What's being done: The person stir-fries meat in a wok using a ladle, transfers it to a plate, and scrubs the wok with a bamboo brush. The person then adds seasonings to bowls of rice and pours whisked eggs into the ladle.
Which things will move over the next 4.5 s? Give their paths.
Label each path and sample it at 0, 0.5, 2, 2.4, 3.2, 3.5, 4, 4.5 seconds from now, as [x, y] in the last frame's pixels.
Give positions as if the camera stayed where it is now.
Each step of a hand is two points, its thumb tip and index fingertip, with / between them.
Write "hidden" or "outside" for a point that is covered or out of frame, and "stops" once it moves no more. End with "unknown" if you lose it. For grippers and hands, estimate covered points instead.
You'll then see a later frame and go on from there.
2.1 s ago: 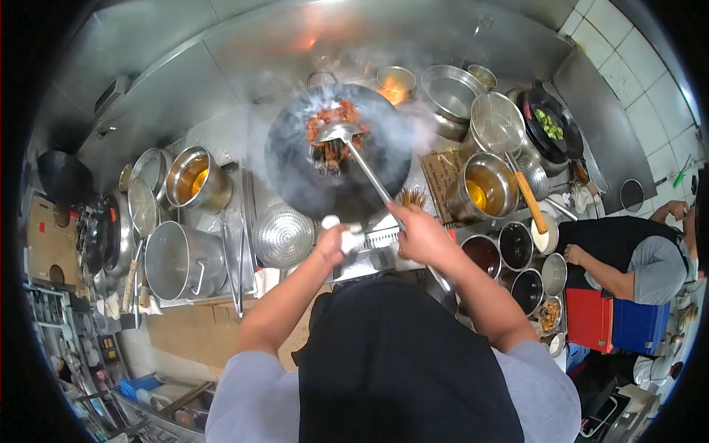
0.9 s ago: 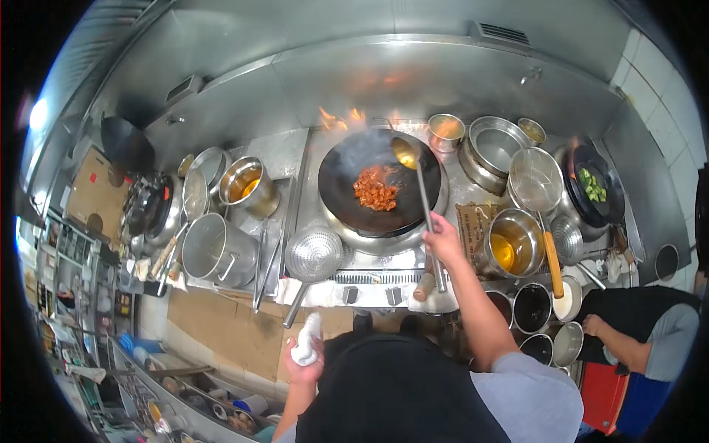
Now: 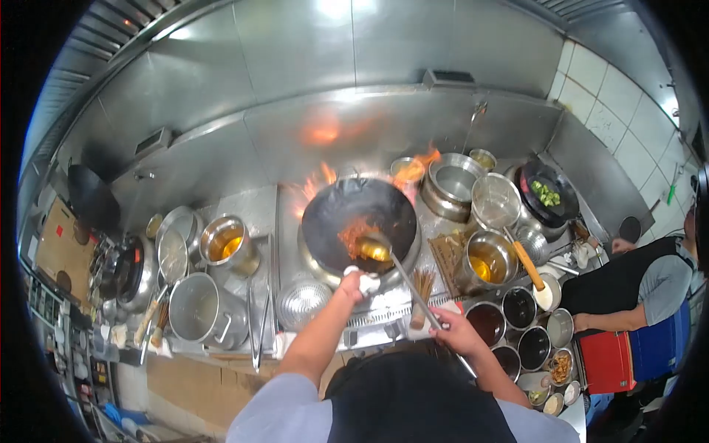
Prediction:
black wok: [359, 225] [358, 232] [360, 229] [360, 229] [360, 226] [363, 235] [365, 242] [368, 244]
long steel ladle: [408, 282] [390, 276] [406, 253] [402, 241] [420, 256] [425, 287] [400, 256] [408, 257]
white cloth: [366, 282] [366, 291] [366, 321] [329, 346] [358, 290] [369, 292] [371, 313] [371, 322]
stir-fried red meat: [358, 235] [357, 237] [359, 231] [351, 233] [371, 241] [385, 231] [387, 215] [393, 234]
left hand: [366, 271]/[370, 270] [365, 278]/[370, 278] [355, 304]/[373, 307] [316, 338]/[333, 332] [348, 272]/[360, 276] [367, 281]/[372, 280] [371, 303]/[377, 301] [371, 311]/[376, 310]
right hand: [432, 334]/[429, 310] [420, 314]/[411, 292] [419, 290]/[420, 269] [419, 278]/[416, 261] [449, 317]/[447, 294] [467, 330]/[455, 308] [427, 296]/[419, 278] [435, 302]/[426, 279]

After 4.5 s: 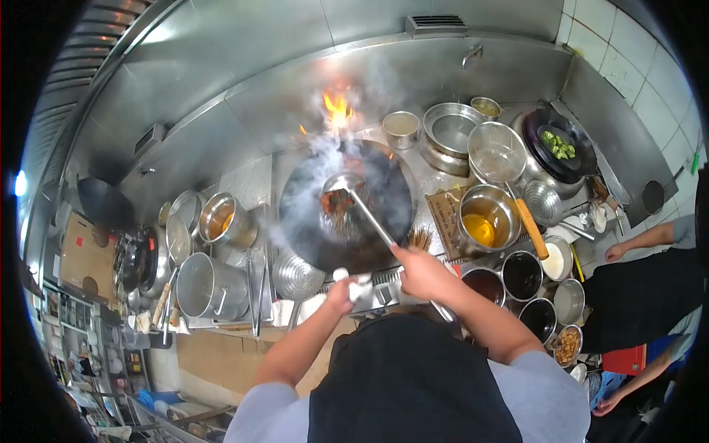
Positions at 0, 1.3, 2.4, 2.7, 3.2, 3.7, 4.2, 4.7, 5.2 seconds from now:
black wok: [346, 207] [340, 203] [336, 246] [317, 225] [335, 215] [352, 210] [346, 196] stops
long steel ladle: [374, 221] [345, 221] [332, 272] [334, 241] [309, 241] [317, 277] [383, 437] outside outside
white cloth: [357, 288] [343, 279] [308, 314] [298, 291] [315, 291] [324, 274] [386, 324] outside outside
stir-fried red meat: [337, 200] [309, 179] [294, 230] [302, 196] [275, 196] [318, 210] [439, 352] outside outside
left hand: [356, 277]/[362, 275] [340, 268]/[348, 266] [310, 302]/[321, 303] [298, 278]/[300, 277] [314, 284]/[312, 277] [325, 263]/[334, 264] [387, 313]/[398, 310] outside outside
right hand: [406, 272]/[397, 245] [369, 277]/[367, 249] [369, 295]/[360, 288] [375, 274]/[361, 266] [341, 266]/[331, 260] [336, 340]/[334, 318] outside outside outside

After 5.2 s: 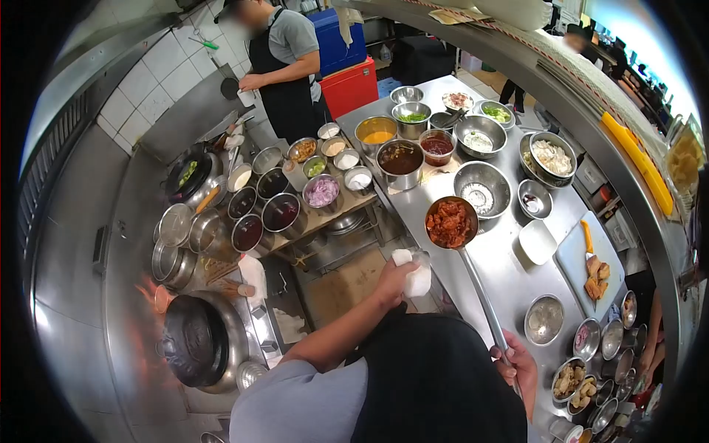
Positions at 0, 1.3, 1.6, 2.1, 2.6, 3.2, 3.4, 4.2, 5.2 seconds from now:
long steel ladle: [474, 279] [541, 288] [538, 289] [540, 288] [554, 290] [555, 287] [550, 277] [159, 276] [155, 282]
white cloth: [415, 274] [449, 271] [441, 270] [434, 278] [445, 291] [430, 318] [416, 318] [245, 347] [243, 339]
stir-fried red meat: [450, 224] [550, 235] [545, 242] [538, 242] [536, 242] [536, 242] [536, 242] hidden hidden
left hand: [418, 262]/[415, 254] [454, 260]/[457, 251] [446, 260]/[450, 250] [438, 267]/[440, 259] [450, 280]/[451, 269] [430, 309]/[431, 300] [413, 306]/[415, 300] [236, 345]/[236, 340] [237, 338]/[239, 346]
right hand: [512, 351]/[500, 328] [523, 334]/[531, 321] [519, 326]/[530, 315] [511, 330]/[528, 317] [533, 334]/[546, 318] [535, 340]/[550, 320] [530, 338]/[535, 316] [224, 308]/[212, 285] [171, 278]/[168, 276]

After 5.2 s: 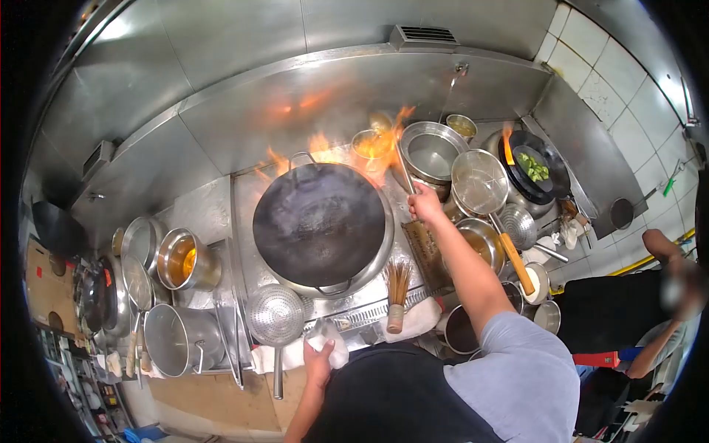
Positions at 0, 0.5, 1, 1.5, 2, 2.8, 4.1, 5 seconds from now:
long steel ladle: [399, 161] [451, 175] [437, 238] [359, 279] [434, 120] [463, 180] [304, 285] [312, 293]
white cloth: [329, 343] [344, 339] [342, 345] stops
bamboo brush: [397, 296] [397, 296] [397, 296] [397, 296] [397, 296] [397, 296] [400, 291] [310, 247]
left hand: [329, 342]/[320, 331] [354, 354]/[336, 332] [331, 304]/[328, 290] [341, 298]/[334, 296] [294, 373]/[286, 368] [306, 354]/[300, 345] [321, 330]/[319, 322] [296, 325]/[311, 325]
right hand: [409, 198]/[411, 183] [471, 176]/[468, 175] [504, 285]/[475, 275] [421, 316]/[401, 308] [436, 173]/[444, 152] [499, 200]/[494, 199] [387, 309]/[404, 296] [341, 250]/[332, 243]

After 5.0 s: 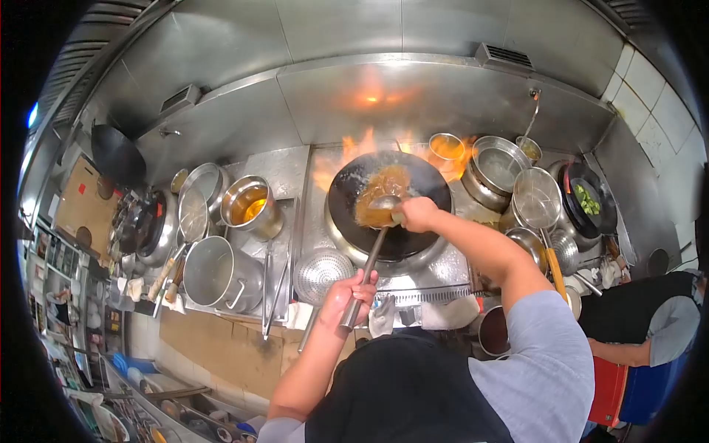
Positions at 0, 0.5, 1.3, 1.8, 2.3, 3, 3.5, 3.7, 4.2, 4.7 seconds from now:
long steel ladle: [374, 253] [374, 254] [304, 237] [303, 265] [315, 281] stops
white cloth: [381, 317] [381, 317] [381, 317] [381, 317] [381, 317] [381, 317] [382, 317] [383, 315] [364, 290] [392, 270]
bamboo brush: [380, 216] [389, 219] [392, 197] [409, 210] [384, 205] [385, 204] [380, 205] [392, 214] [417, 202] [423, 196]
left hand: [357, 269]/[371, 273] [361, 276]/[369, 281] [288, 316]/[279, 302] [324, 340]/[310, 329] [334, 338]/[321, 327] [354, 328]/[340, 310] [384, 336]/[366, 305] [387, 333]/[374, 304] [352, 276]/[366, 275] [389, 260]/[384, 255]
right hand: [409, 222]/[402, 216] [412, 225]/[404, 214] [426, 214]/[423, 193] [432, 222]/[420, 206] [392, 239]/[380, 231] [386, 207]/[385, 202] [385, 218]/[384, 210] [409, 225]/[409, 220] [424, 210]/[427, 205] [434, 205]/[437, 200]

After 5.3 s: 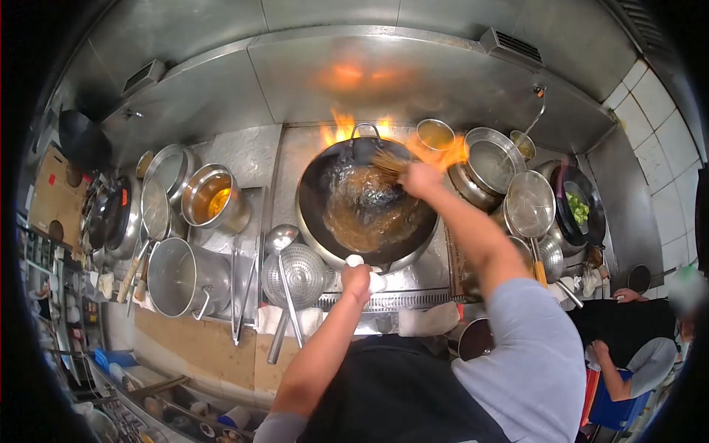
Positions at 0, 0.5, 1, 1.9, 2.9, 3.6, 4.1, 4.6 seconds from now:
white cloth: [370, 277] [372, 278] [368, 277] [367, 268] [306, 264] [316, 271] [352, 276] [358, 277]
bamboo brush: [393, 166] [396, 170] [386, 178] [452, 200] [459, 281] [386, 285] [465, 130] [446, 131]
left hand: [369, 268]/[365, 261] [371, 265]/[364, 261] [369, 264]/[360, 261] [366, 255]/[367, 254] [319, 277]/[318, 269] [327, 286]/[324, 269] [355, 264]/[356, 264] [366, 268]/[363, 265]
right hand: [402, 181]/[406, 178] [405, 184]/[411, 183] [395, 192]/[398, 188] [462, 227]/[469, 212] [461, 301]/[465, 290] [412, 314]/[405, 293] [450, 165]/[464, 151] [427, 166]/[437, 148]

